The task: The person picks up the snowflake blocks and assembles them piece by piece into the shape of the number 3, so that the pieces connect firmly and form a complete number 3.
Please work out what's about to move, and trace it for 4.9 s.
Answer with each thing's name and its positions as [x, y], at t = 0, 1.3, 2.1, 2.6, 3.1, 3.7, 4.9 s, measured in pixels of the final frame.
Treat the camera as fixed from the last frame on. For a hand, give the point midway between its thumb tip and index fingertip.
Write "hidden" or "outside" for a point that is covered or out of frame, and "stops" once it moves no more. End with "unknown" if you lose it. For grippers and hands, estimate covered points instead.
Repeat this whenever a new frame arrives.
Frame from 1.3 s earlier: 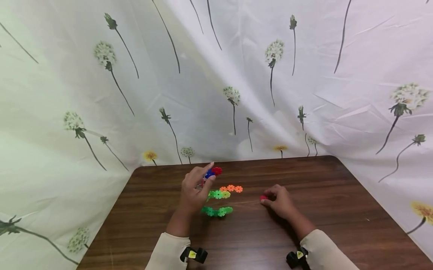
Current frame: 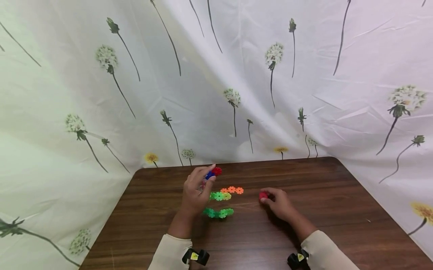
pinkish-red snowflake block: [263, 196] [241, 179] [232, 171] [232, 171] [232, 171] [228, 175] [229, 175]
right hand: [252, 195] [229, 179] [222, 171] [221, 169] [221, 170] [216, 174] [216, 176]

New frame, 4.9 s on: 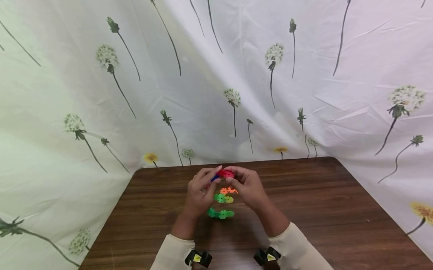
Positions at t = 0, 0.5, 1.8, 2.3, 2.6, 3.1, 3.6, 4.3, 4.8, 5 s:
pinkish-red snowflake block: [229, 175] [229, 175] [220, 171] stops
left hand: [212, 173] [213, 173] [203, 169] [203, 170] [204, 170] [205, 170] stops
right hand: [216, 175] [217, 175] [226, 175] [229, 182] [229, 184] [229, 186] [230, 190] stops

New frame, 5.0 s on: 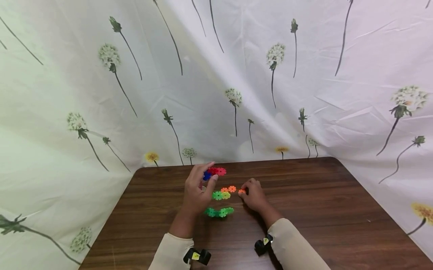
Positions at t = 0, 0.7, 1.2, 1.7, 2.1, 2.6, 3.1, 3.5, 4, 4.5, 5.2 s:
orange snowflake block: [242, 192] [242, 188] [239, 179] [236, 175] [232, 174] [230, 173] [230, 173] [231, 173] [229, 173] [228, 173] [226, 171]
right hand: [231, 191] [230, 186] [228, 178] [226, 175] [224, 174] [221, 173] stops

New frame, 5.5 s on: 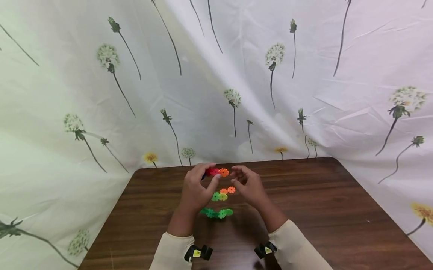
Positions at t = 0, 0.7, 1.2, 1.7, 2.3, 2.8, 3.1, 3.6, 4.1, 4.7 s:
orange snowflake block: [231, 190] [231, 190] [231, 190] [231, 190] [233, 190] [237, 195] [238, 195] [239, 189] [235, 186] [232, 180]
right hand: [222, 175] [224, 185] [225, 189] [224, 194] [224, 195] [226, 195] [226, 195] [226, 186] [222, 185] [218, 182]

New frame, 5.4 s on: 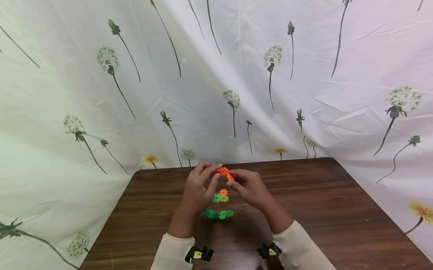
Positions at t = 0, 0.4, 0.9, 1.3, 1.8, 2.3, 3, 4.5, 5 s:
multicolored snowflake block assembly: [216, 198] [217, 199] [219, 199] [219, 199] [221, 199] [222, 205] [222, 202] [211, 193] [209, 192]
orange snowflake block: [224, 172] [225, 173] [227, 172] [227, 172] [226, 173] [227, 172] [227, 172] [211, 166] [209, 165]
orange snowflake block: [230, 177] [230, 177] [231, 176] [231, 176] [231, 177] [231, 176] [231, 176] [217, 169] [215, 169]
left hand: [212, 171] [213, 172] [215, 173] [216, 172] [216, 172] [216, 173] [215, 171] [201, 165] [199, 164]

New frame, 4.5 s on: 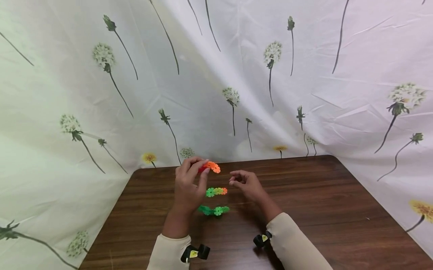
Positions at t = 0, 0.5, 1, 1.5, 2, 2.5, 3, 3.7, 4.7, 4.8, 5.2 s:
multicolored snowflake block assembly: [210, 193] [208, 192] [208, 193] [208, 193] [209, 192] [209, 193] [209, 193] [211, 193] [219, 195] stops
orange snowflake block: [210, 165] [208, 165] [210, 165] [209, 165] [210, 164] [211, 164] [211, 165] [212, 164] [222, 166] stops
orange snowflake block: [216, 169] [214, 168] [215, 169] [214, 169] [216, 168] [216, 166] [217, 168] [217, 167] [227, 169] stops
orange snowflake block: [224, 191] [224, 191] [223, 191] [223, 191] [225, 192] [229, 191] [231, 191] [235, 181] [238, 170] stops
left hand: [200, 165] [197, 164] [199, 164] [199, 164] [200, 163] [201, 163] [201, 163] [202, 163] [212, 165] stops
right hand: [221, 178] [218, 181] [215, 187] [213, 190] [213, 192] [215, 192] [218, 193] [223, 184] [227, 175] stops

